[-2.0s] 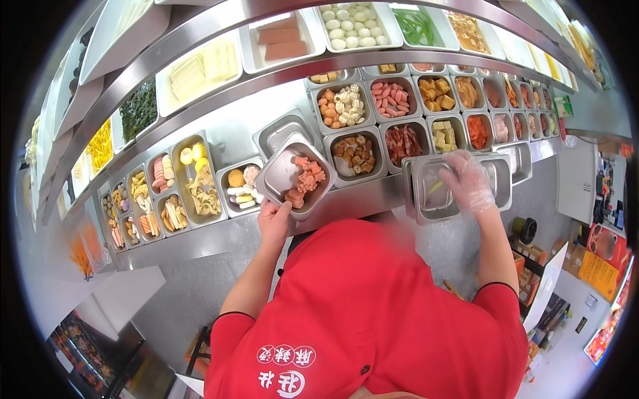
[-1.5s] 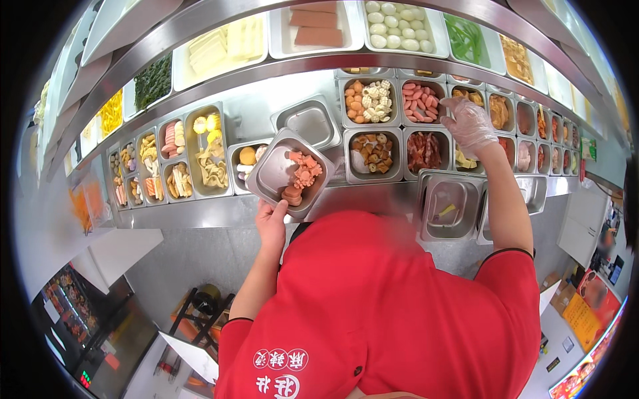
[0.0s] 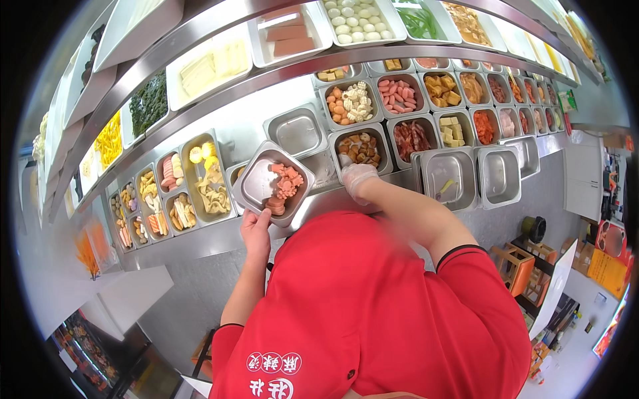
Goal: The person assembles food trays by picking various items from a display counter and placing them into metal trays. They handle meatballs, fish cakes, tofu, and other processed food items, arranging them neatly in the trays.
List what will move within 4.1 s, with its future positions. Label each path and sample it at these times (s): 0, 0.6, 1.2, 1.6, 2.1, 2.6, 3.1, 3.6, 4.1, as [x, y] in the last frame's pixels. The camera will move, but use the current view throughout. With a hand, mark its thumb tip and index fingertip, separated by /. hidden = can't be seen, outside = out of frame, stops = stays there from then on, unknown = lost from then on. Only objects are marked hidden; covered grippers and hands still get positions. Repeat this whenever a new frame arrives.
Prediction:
left hand: [265, 210]/[265, 220] [271, 206]/[270, 216] [272, 209]/[270, 220] [267, 213]/[266, 223] [266, 216]/[267, 226] [265, 206]/[265, 216] [263, 202]/[263, 206] [265, 208]/[267, 218] [267, 205]/[267, 203]
right hand: [364, 194]/[355, 181] [353, 165]/[347, 151] [368, 172]/[361, 163] [370, 172]/[363, 166] [364, 165]/[361, 157] [371, 170]/[366, 154] [371, 170]/[368, 160] [362, 163]/[356, 154] [366, 150]/[363, 148]

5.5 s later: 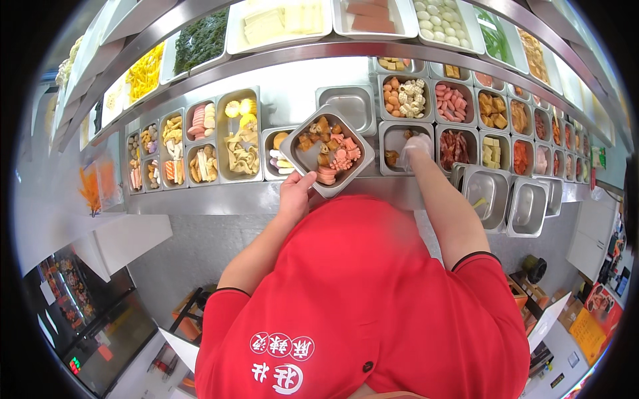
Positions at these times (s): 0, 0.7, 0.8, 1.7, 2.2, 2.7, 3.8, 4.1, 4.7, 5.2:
square steel tray with pink sausage pieces: [327, 151] [322, 152] [319, 152] [337, 164] [336, 150] [335, 149] [292, 96] [293, 97] [291, 94] [290, 103]
handful of brown food pieces: [321, 135] [321, 135] [321, 135] [327, 154] [328, 142] [326, 144] [277, 98] stops
empty square steel tray: [346, 108] [346, 108] [346, 108] [346, 108] [346, 108] [346, 108] [345, 111] [349, 112] [355, 109] [365, 122]
left hand: [311, 172]/[312, 172] [308, 176]/[307, 180] [308, 175]/[306, 179] [331, 182]/[329, 186] [329, 171]/[330, 173] [329, 173]/[330, 179] [294, 113]/[292, 112] [298, 112]/[297, 114] [301, 129]/[293, 113] [305, 137]/[291, 119]
right hand: [409, 144]/[411, 141] [392, 156]/[389, 154] [394, 141]/[393, 137] [344, 165]/[345, 151] [353, 163]/[355, 158] [347, 150]/[345, 137] [361, 138]/[359, 135] [364, 138]/[363, 137] [360, 147]/[364, 144] [366, 160]/[370, 159]

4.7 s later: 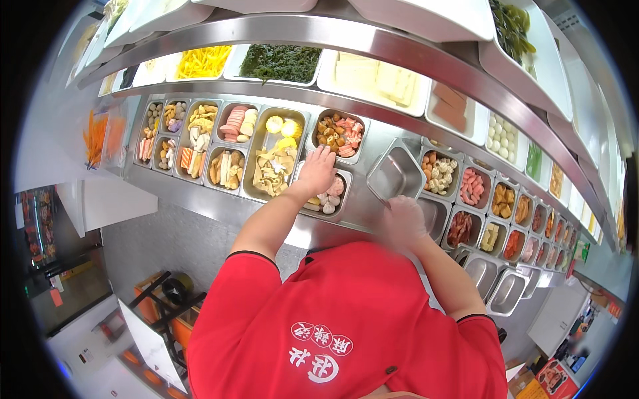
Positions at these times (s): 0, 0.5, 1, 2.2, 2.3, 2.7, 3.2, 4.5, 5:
empty square steel tray: [396, 175] [405, 194] [414, 199] [419, 193] [420, 194] [420, 204] [423, 204] [416, 204] [430, 213]
left hand: [335, 170]/[332, 152] [338, 180]/[328, 156] [330, 136]/[331, 126] [330, 146]/[335, 141] [323, 151]/[330, 145] [335, 120]/[338, 113] [337, 115]/[338, 112] [324, 169]/[325, 168] [288, 169]/[290, 165]
right hand: [389, 210]/[393, 208] [393, 227]/[397, 227] [402, 233]/[406, 234] [408, 229]/[412, 233] [408, 230]/[413, 234] [413, 237]/[416, 239] [413, 237]/[416, 239] [410, 236]/[413, 234] [422, 242]/[426, 244]

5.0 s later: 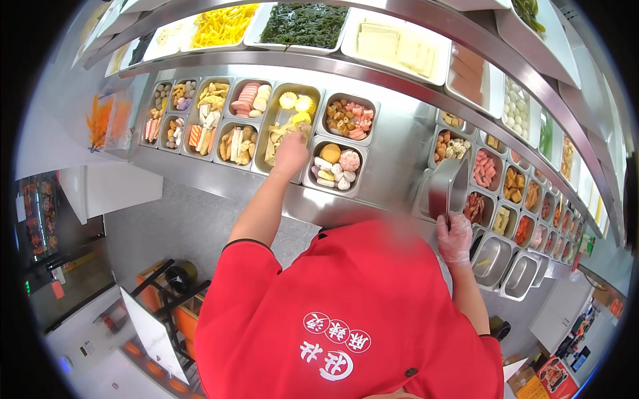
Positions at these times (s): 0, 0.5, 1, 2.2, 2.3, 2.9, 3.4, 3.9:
empty square steel tray: [448, 187] [446, 195] [514, 252] [462, 239] [457, 237] [484, 247] [504, 254] [501, 250]
stack of empty steel trays: [490, 259] [490, 259] [490, 259] [470, 254] [466, 252] [491, 259] [509, 264] [506, 260]
empty square steel tray: [520, 276] [520, 276] [520, 276] [520, 276] [520, 276] [520, 276] [542, 279] [541, 276]
long empty steel tray: [540, 269] [540, 269] [540, 269] [540, 269] [534, 269] [536, 257] [548, 267] [547, 266]
left hand: [302, 144]/[303, 141] [295, 172]/[295, 169] [309, 162]/[304, 157] [448, 216]/[448, 221] [449, 219]/[450, 223] unknown
right hand: [441, 218]/[445, 219] [439, 225]/[442, 226] [491, 285]/[497, 281] [524, 294]/[530, 295] [522, 284]/[521, 285] [521, 266]/[518, 262] [529, 273]/[521, 265] [524, 278]/[517, 269]

